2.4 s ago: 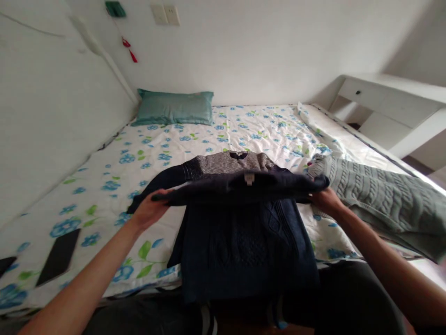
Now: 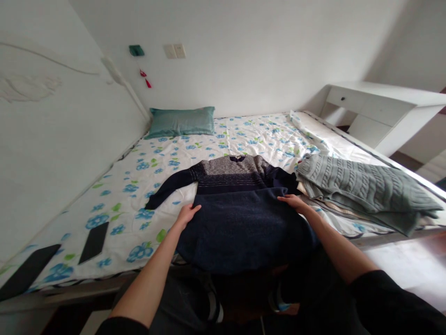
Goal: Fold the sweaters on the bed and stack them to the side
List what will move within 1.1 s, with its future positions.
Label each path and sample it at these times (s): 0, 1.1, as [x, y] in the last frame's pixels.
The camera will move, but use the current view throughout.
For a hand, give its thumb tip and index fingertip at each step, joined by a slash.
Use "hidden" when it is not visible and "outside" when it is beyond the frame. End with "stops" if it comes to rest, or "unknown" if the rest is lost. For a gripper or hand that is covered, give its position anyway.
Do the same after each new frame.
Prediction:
right hand: [276, 196]/[279, 199] [292, 221]/[297, 227]

